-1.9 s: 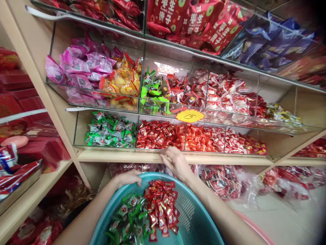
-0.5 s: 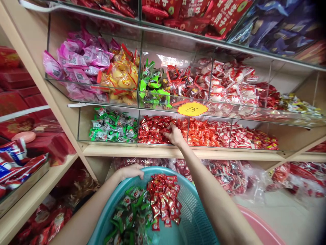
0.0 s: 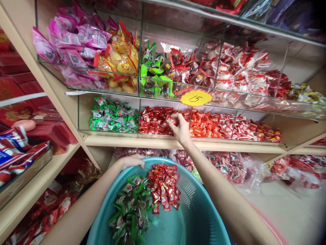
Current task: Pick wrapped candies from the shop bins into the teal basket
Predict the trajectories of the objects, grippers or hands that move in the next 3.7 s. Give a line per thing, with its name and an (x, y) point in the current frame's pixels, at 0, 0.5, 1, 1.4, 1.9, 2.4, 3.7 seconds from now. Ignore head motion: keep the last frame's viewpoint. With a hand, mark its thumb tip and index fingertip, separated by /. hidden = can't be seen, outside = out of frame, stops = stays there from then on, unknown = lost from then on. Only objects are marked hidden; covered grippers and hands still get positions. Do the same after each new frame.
teal plastic basket: (158, 214) (159, 221) (159, 222) (160, 221) (159, 221) (159, 221) (158, 212)
small red wrapped candy: (172, 121) (171, 177) (170, 178) (170, 179) (166, 181) (163, 177) hidden
right hand: (169, 121)/(171, 118) (172, 178)/(171, 174) (170, 183)/(168, 176) (173, 183)/(170, 178) (167, 182)/(166, 179) (164, 179)/(164, 180) (176, 127)/(170, 127)

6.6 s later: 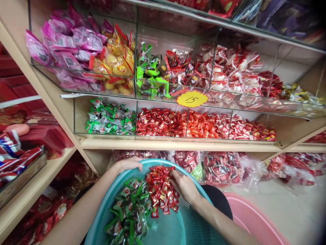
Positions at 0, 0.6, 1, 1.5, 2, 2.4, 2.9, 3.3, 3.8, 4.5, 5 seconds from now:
teal plastic basket: (157, 216) (157, 212) (158, 226) (157, 229) (157, 231) (158, 230) (157, 228) (158, 221) (156, 214) (157, 219) (157, 220)
small red wrapped candy: hidden hidden (160, 128) (171, 172) (170, 179) (167, 178) (165, 178) hidden hidden hidden hidden
small red wrapped candy: hidden hidden hidden hidden hidden hidden hidden hidden hidden (164, 123) (164, 138)
right hand: (171, 179)/(172, 178) (159, 130)/(160, 127) (160, 131)/(161, 128) (174, 174)/(171, 170) (173, 182)/(172, 182) (169, 182)/(168, 181) (166, 183)/(165, 181) (169, 145)/(167, 142) (166, 128)/(167, 127) (164, 125)/(164, 124) (169, 134)/(167, 137)

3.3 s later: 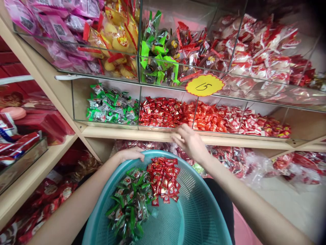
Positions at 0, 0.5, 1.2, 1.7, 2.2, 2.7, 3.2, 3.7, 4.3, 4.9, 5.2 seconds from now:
small red wrapped candy: hidden hidden (168, 114) (168, 129) (173, 167) (170, 175) (175, 169) (174, 169) (167, 172) hidden hidden
right hand: (174, 137)/(171, 133) (170, 119)/(171, 118) (168, 116)/(168, 115) (174, 124)/(171, 128) (174, 168)/(174, 170) (172, 175)/(172, 178) (174, 173)/(174, 175) (172, 171)/(172, 173) (167, 173)/(166, 174) (157, 118)/(161, 121) (146, 124)/(157, 119)

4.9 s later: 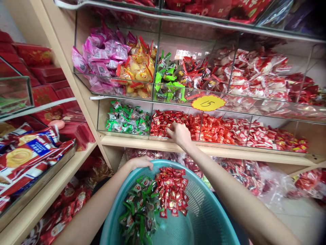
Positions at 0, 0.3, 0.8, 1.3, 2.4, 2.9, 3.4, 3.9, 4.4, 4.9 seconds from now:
teal plastic basket: (169, 216) (168, 217) (170, 222) (170, 226) (168, 219) (168, 219) (169, 222) stops
small red wrapped candy: hidden hidden (171, 133) (175, 194) hidden hidden hidden hidden hidden hidden
small red wrapped candy: hidden hidden hidden hidden hidden hidden (172, 121) (180, 171) (173, 174) (172, 173)
right hand: (166, 129)/(171, 132) (156, 134)/(166, 129) (170, 133)/(174, 135) (175, 196)/(177, 193) (173, 136)/(175, 138) (161, 134)/(169, 130) (171, 122)/(176, 127) (182, 172)/(185, 173) (175, 177)/(175, 174) (174, 176)/(175, 174)

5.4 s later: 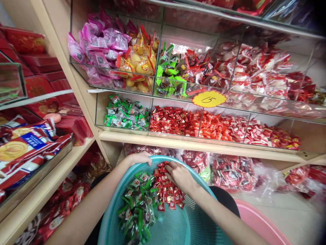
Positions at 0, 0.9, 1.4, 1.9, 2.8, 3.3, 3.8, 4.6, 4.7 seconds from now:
teal plastic basket: (167, 214) (165, 208) (166, 210) (166, 211) (166, 212) (165, 207) (164, 204) (165, 209) (166, 209)
small red wrapped candy: hidden hidden hidden hidden (177, 169) (167, 162) hidden hidden hidden
right hand: (167, 172)/(167, 169) (182, 125)/(181, 124) (185, 130)/(183, 125) (184, 130)/(183, 126) (176, 172)/(176, 169) (170, 163)/(171, 161) (179, 132)/(177, 131) stops

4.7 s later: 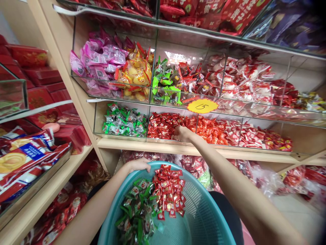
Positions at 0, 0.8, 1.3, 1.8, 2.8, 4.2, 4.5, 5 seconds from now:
teal plastic basket: (166, 218) (166, 221) (166, 221) (166, 221) (166, 218) (165, 226) stops
small red wrapped candy: hidden (163, 173) (157, 180) (155, 178) hidden hidden hidden hidden
right hand: (174, 137)/(175, 137) (165, 176)/(166, 175) (160, 183)/(159, 183) (159, 181)/(159, 182) (163, 176)/(166, 180) (190, 190)/(190, 187) (196, 201)/(191, 199) unknown

